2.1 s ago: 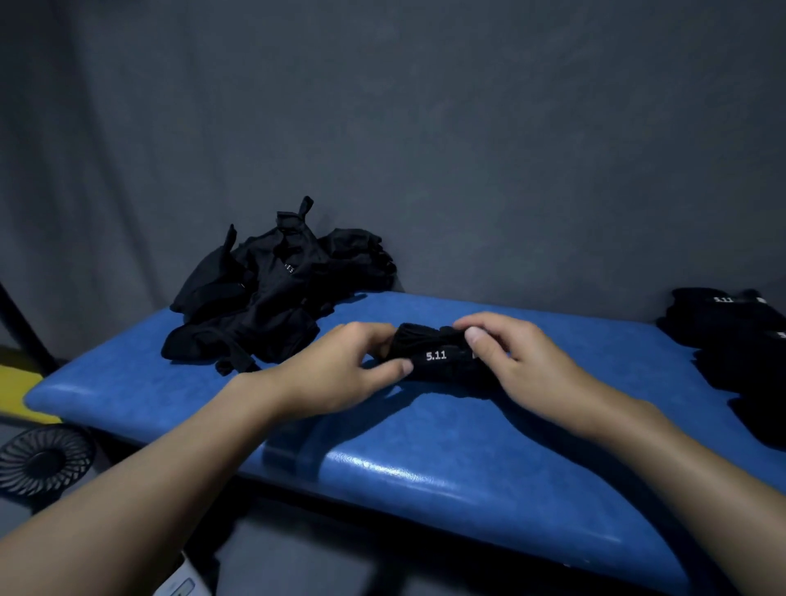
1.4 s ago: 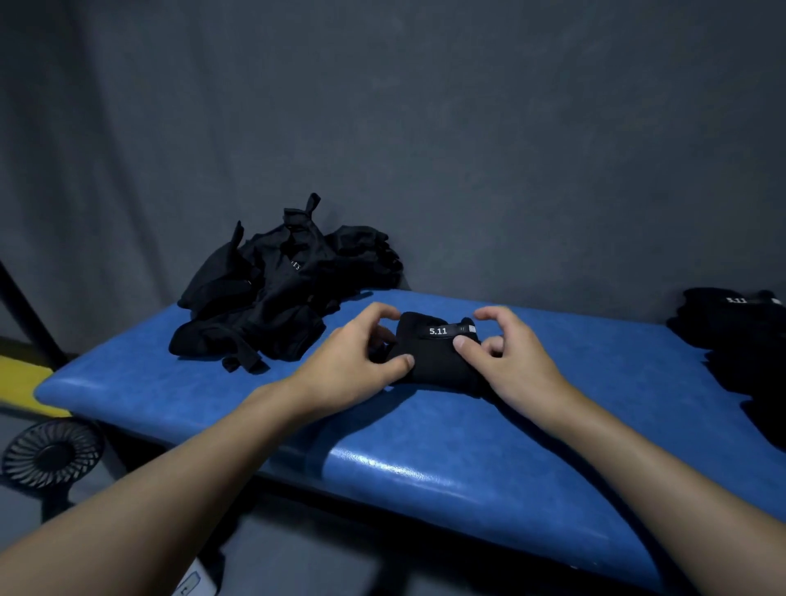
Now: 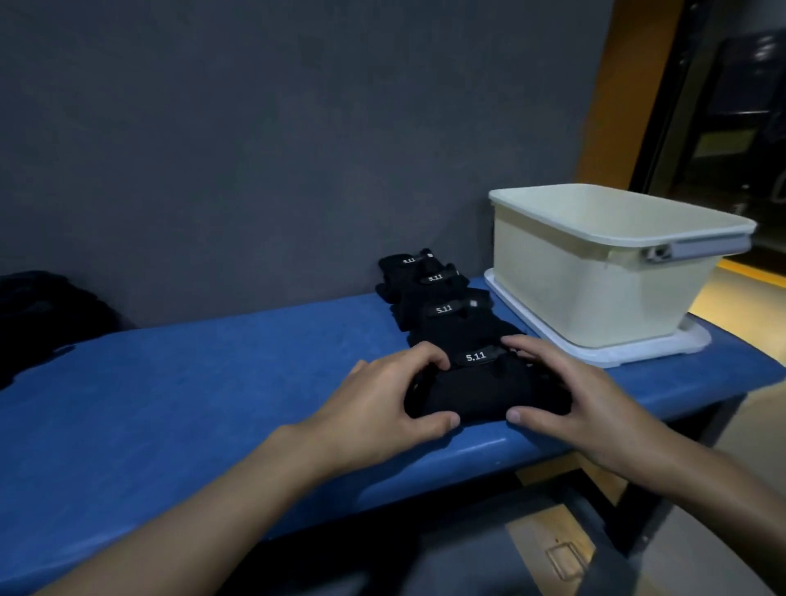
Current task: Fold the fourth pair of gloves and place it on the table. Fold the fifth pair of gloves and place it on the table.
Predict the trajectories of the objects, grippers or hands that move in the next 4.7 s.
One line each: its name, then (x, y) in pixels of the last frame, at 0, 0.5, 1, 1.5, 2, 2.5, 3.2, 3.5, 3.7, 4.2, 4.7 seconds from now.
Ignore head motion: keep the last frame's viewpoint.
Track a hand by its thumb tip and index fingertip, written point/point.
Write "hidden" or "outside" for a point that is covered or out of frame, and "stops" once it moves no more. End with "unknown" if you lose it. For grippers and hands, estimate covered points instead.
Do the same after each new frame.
folded pair of black gloves: (485, 386) (492, 370) (458, 373) (386, 337) hidden hidden hidden hidden hidden hidden hidden
black fingerless glove: outside outside outside outside outside outside (20, 290) (82, 320) (92, 306) (136, 345) (196, 387)
left hand: (460, 418)/(450, 369) (469, 399)/(456, 355) (401, 366)/(392, 330) (68, 367)/(56, 348) outside outside outside (61, 282)/(73, 284) (63, 276)/(69, 284) (68, 281)/(64, 280) (131, 376)/(132, 337)
right hand: (505, 417)/(496, 341) (504, 394)/(500, 326) (435, 369)/(434, 299) (127, 349)/(123, 311) outside outside (51, 294)/(20, 272) (82, 330)/(73, 303) (107, 302)/(90, 290) (132, 301)/(136, 281) (194, 363)/(214, 320)

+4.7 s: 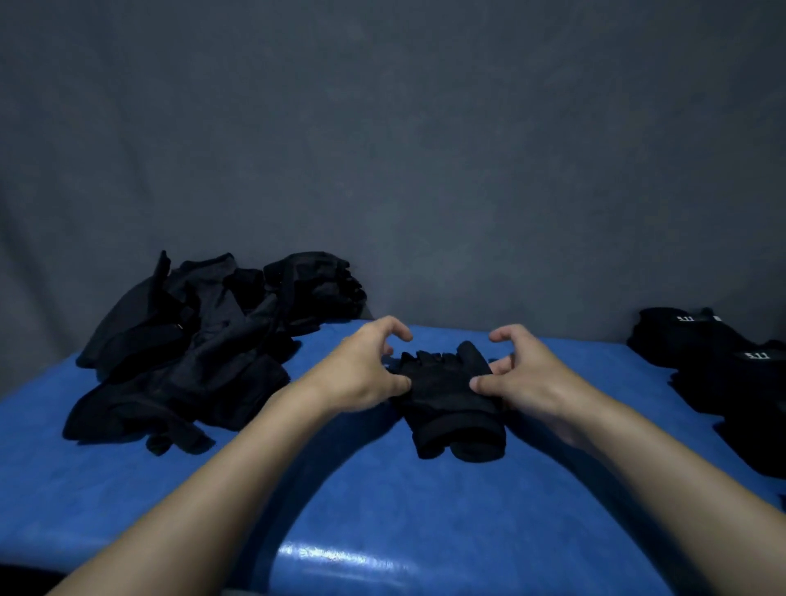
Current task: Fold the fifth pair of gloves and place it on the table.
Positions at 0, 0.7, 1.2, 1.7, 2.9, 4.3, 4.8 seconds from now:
black fingerless glove: (450, 403) (445, 404) (450, 426) stops
black fingerless glove: (313, 278) (313, 278) (313, 278) (317, 286) (413, 324) (447, 379) (445, 380)
left hand: (413, 379)/(414, 339) (417, 368)/(409, 355) (297, 333)/(292, 300) (292, 323)/(291, 294) (382, 282)/(388, 285) (421, 352)/(421, 340) (420, 383)/(419, 371)
right hand: (467, 383)/(484, 340) (433, 381)/(434, 362) (321, 295)/(317, 276) (328, 260)/(316, 249) (448, 286)/(450, 282) (480, 352)/(486, 358) (461, 378)/(467, 358)

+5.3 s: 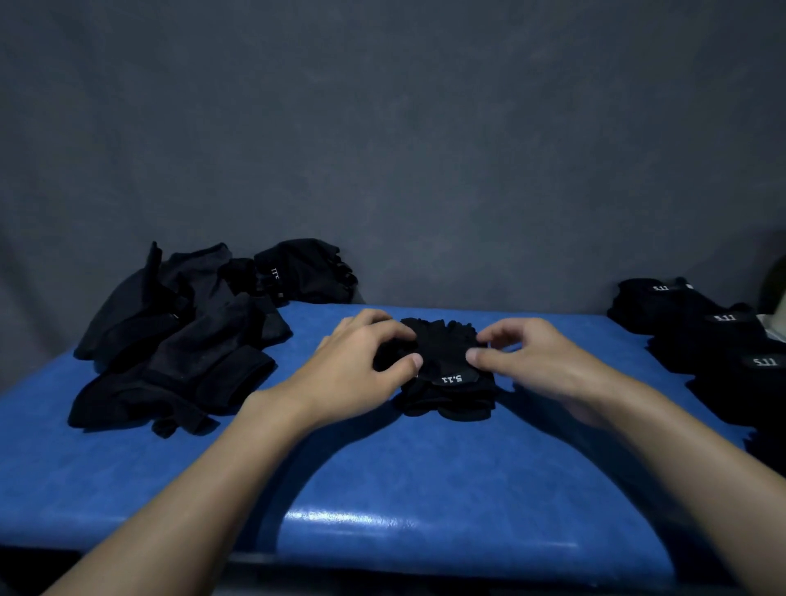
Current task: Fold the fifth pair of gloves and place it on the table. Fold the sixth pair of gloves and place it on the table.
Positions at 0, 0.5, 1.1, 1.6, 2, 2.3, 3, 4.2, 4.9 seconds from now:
black fingerless glove: (447, 404) (447, 404) (447, 404) (447, 404) (447, 404) (442, 381) (452, 362) (496, 350) (578, 309)
black fingerless glove: (442, 356) (436, 361) (440, 360) (438, 362) (442, 360) (443, 358) (451, 354) (499, 346) (580, 307)
left hand: (421, 355)/(417, 337) (419, 376)/(416, 339) (421, 368)/(423, 340) (414, 379)/(417, 344) (416, 369)/(419, 347) (411, 408)/(432, 363) (425, 341)/(424, 349) (478, 360)/(453, 343) (558, 314)/(536, 302)
right hand: (464, 352)/(471, 343) (448, 372)/(452, 339) (462, 363)/(452, 345) (456, 367)/(450, 336) (480, 418)/(450, 384) (474, 385)/(451, 375) (472, 361)/(474, 314) (521, 373)/(545, 312) (569, 375)/(592, 349)

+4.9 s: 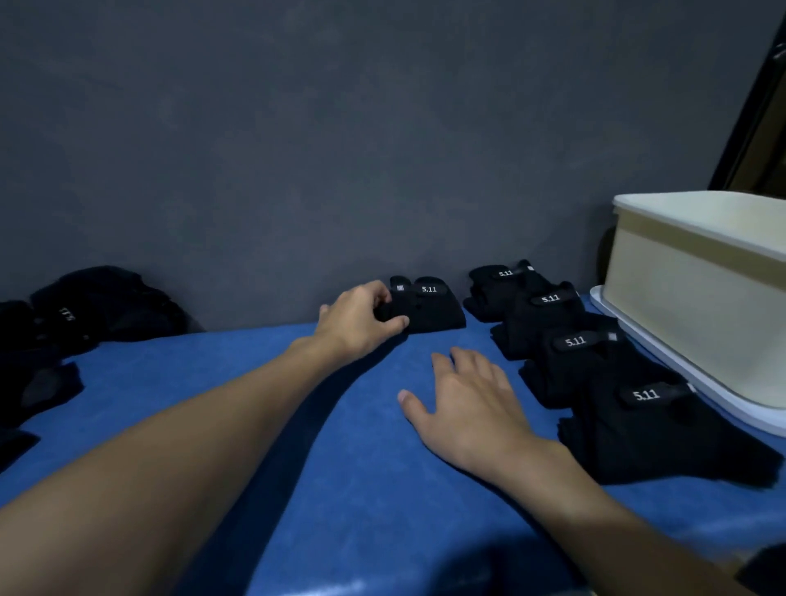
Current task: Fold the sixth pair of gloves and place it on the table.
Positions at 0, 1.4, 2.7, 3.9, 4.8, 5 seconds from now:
black fingerless glove: hidden outside (208, 441) (210, 467) stops
black fingerless glove: (108, 307) (108, 307) (108, 307) (108, 307) (143, 287) (160, 296)
left hand: (406, 315)/(385, 305) outside (158, 438)/(182, 405) (137, 448)/(140, 387) (88, 356)/(99, 321) (83, 326)/(70, 276)
right hand: (400, 385)/(435, 349) outside (215, 423)/(230, 385) (140, 338)/(142, 307) (150, 269)/(143, 255) (159, 252)/(143, 239)

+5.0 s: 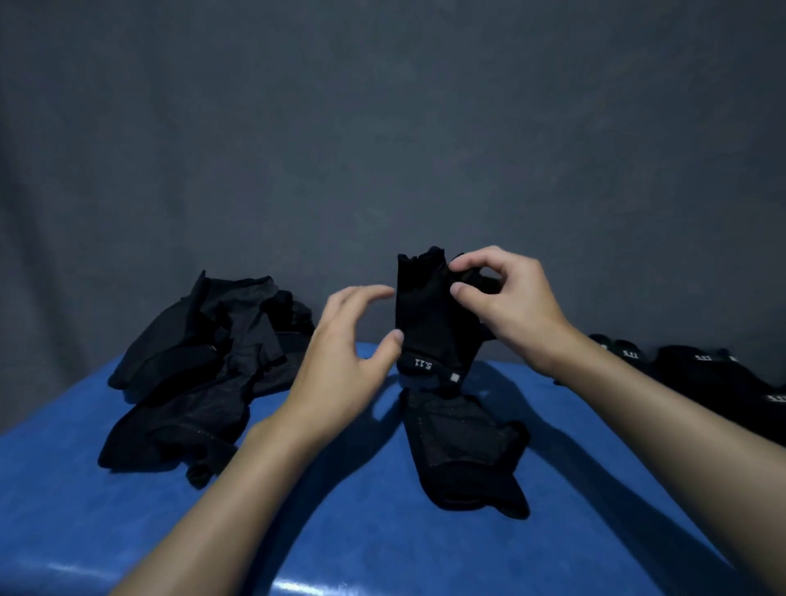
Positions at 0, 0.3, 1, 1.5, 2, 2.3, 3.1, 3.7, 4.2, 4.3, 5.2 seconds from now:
black fingerless glove: (465, 451) (465, 451) (465, 451) (465, 451) (465, 451) (465, 451) (465, 451) (465, 451) (465, 451) (465, 451) (465, 476)
black fingerless glove: (438, 317) (459, 320) (477, 408) (468, 430) (468, 435) stops
left hand: (397, 331)/(399, 290) (423, 322)/(435, 298) (434, 379)/(441, 357) (430, 414)/(426, 394) (438, 420)/(423, 381) (441, 437)/(422, 398) (447, 454)/(427, 399) (453, 449)/(437, 403) (446, 469)/(431, 402) (441, 468)/(431, 403) (430, 494)/(459, 432)
right hand: (454, 283)/(448, 270) (482, 285)/(479, 263) (503, 371)/(495, 327) (512, 399)/(506, 378) (513, 416)/(515, 420) (518, 421)/(515, 424) (493, 493)/(468, 425) (515, 457)/(523, 476) (502, 477)/(481, 428) (501, 476)/(481, 422) (517, 481)/(486, 456)

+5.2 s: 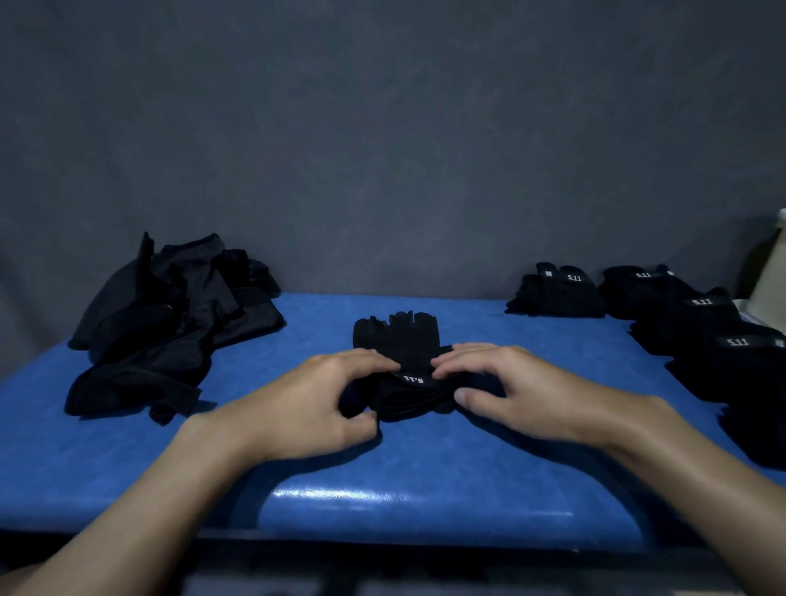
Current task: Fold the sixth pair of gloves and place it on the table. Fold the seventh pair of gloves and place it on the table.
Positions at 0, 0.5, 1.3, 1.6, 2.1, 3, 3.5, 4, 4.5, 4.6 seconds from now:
black fingerless glove: (409, 393) (422, 369) (404, 356) (405, 360) (473, 353) (582, 325) (591, 326) (582, 326) stops
black fingerless glove: (403, 359) (421, 358) (404, 352) (405, 355) (472, 349) (581, 322) (591, 324) (582, 323) stops
left hand: (376, 410)/(402, 357) (383, 356)/(370, 381) (375, 357)/(364, 313) (381, 369)/(375, 338) (453, 371)/(436, 331) (560, 335)/(538, 303) (569, 339)/(550, 305) (477, 320)/(463, 301) (206, 340)/(206, 322) (171, 357)/(170, 332)
right hand: (453, 392)/(427, 374) (456, 338)/(437, 332) (430, 340)/(438, 308) (419, 383)/(431, 312) (510, 392)/(540, 317) (586, 418)/(617, 365) (585, 419)/(615, 371) (511, 404)/(531, 354) (266, 393)/(280, 350) (217, 397)/(237, 352)

